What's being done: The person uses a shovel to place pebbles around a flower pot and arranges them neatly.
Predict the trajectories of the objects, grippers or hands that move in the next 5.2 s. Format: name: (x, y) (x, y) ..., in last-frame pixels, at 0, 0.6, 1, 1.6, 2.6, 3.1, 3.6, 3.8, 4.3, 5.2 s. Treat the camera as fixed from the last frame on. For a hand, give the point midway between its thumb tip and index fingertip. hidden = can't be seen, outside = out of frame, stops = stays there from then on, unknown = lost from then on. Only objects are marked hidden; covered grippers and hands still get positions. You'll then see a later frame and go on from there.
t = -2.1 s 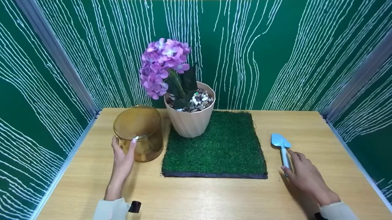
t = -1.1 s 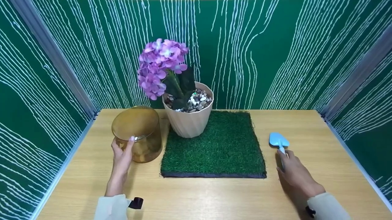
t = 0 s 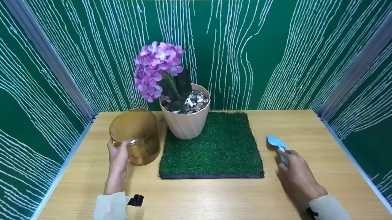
amber translucent container: (135, 137) (136, 137) (137, 138) (137, 140) (135, 147) (132, 152) (131, 154) (131, 156) (129, 160) (128, 167)
small light blue shovel: (281, 147) (280, 148) (281, 147) (283, 147) (283, 149) (284, 151) (285, 152) (285, 152) stops
left hand: (128, 138) (127, 138) (127, 138) (126, 140) (120, 145) (117, 150) (116, 151) (114, 152) (114, 157) (113, 161)
right hand: (289, 155) (289, 156) (288, 155) (290, 155) (291, 158) (291, 159) (294, 161) (294, 161) stops

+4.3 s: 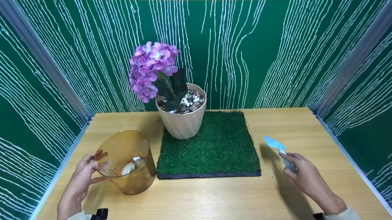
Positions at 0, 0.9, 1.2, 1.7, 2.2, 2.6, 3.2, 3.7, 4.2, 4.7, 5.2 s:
amber translucent container: (126, 161) (125, 168) (125, 170) (126, 177) (128, 180) (130, 184) (138, 189) (144, 190) (150, 190) (161, 190) (169, 189)
small light blue shovel: (281, 150) (283, 152) (282, 153) (281, 153) (281, 154) (281, 154) (279, 154) (274, 156) (270, 161) (265, 167) (260, 171)
left hand: (110, 158) (110, 162) (110, 162) (113, 166) (114, 168) (117, 171) (125, 175) (132, 176) (139, 178) (151, 175) (159, 176)
right hand: (290, 159) (292, 160) (291, 161) (290, 161) (290, 162) (289, 163) (288, 164) (285, 168) (283, 168) (281, 168) (280, 173)

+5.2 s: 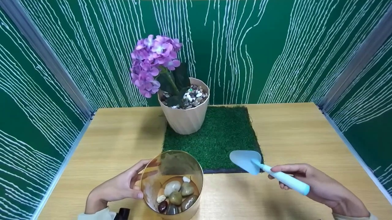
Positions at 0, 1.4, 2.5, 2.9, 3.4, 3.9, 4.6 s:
amber translucent container: (172, 185) (181, 185) (192, 186) (198, 187) (204, 187) (210, 186) (210, 187)
small light blue shovel: (264, 167) (272, 177) (272, 169) (272, 164) (263, 162) (236, 172) (214, 185)
left hand: (161, 171) (170, 174) (179, 176) (185, 177) (190, 177) (196, 177) (196, 173)
right hand: (284, 170) (285, 164) (287, 157) (290, 153) (282, 151) (248, 167) (221, 182)

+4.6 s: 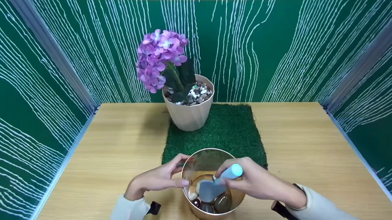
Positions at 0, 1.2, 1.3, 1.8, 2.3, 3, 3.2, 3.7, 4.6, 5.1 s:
small light blue shovel: (218, 182) (213, 189) (213, 190) (213, 193) (215, 190) (221, 186) (218, 190) (216, 189) (219, 191) (215, 194)
right hand: (225, 179) (220, 189) (219, 192) (219, 195) (222, 191) (226, 185) (223, 190) (222, 189) (224, 190) (220, 192)

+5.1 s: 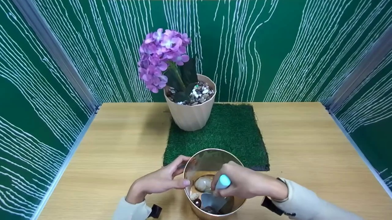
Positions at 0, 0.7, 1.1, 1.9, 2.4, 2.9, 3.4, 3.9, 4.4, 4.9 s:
small light blue shovel: (217, 194) (223, 187) (226, 185) (230, 183) (234, 182) (237, 182) (238, 181) (245, 169) (250, 158) (257, 145)
dark grey pebble: (209, 210) (211, 209) (212, 209) (212, 206) (214, 205) (216, 205) (216, 203) (221, 188) (226, 171) (232, 154)
right hand: (222, 193) (229, 180) (235, 176) (244, 168) (248, 168) (251, 167) (254, 165) (262, 154) (270, 142) (278, 133)

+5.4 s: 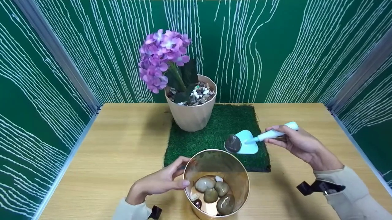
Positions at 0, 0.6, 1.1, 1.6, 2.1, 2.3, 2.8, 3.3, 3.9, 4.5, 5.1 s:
small light blue shovel: (259, 138) (253, 135) (245, 133) (237, 132) (235, 133) (234, 133) (234, 130) (239, 126) (249, 127) (255, 130) (253, 140)
dark grey pebble: (233, 144) (228, 135) (223, 131) (219, 129) (217, 131) (216, 130) stops
right hand: (278, 128) (272, 127) (263, 127) (255, 127) (252, 129) (250, 128) (249, 125) (255, 122) (269, 121) (278, 124) (277, 132)

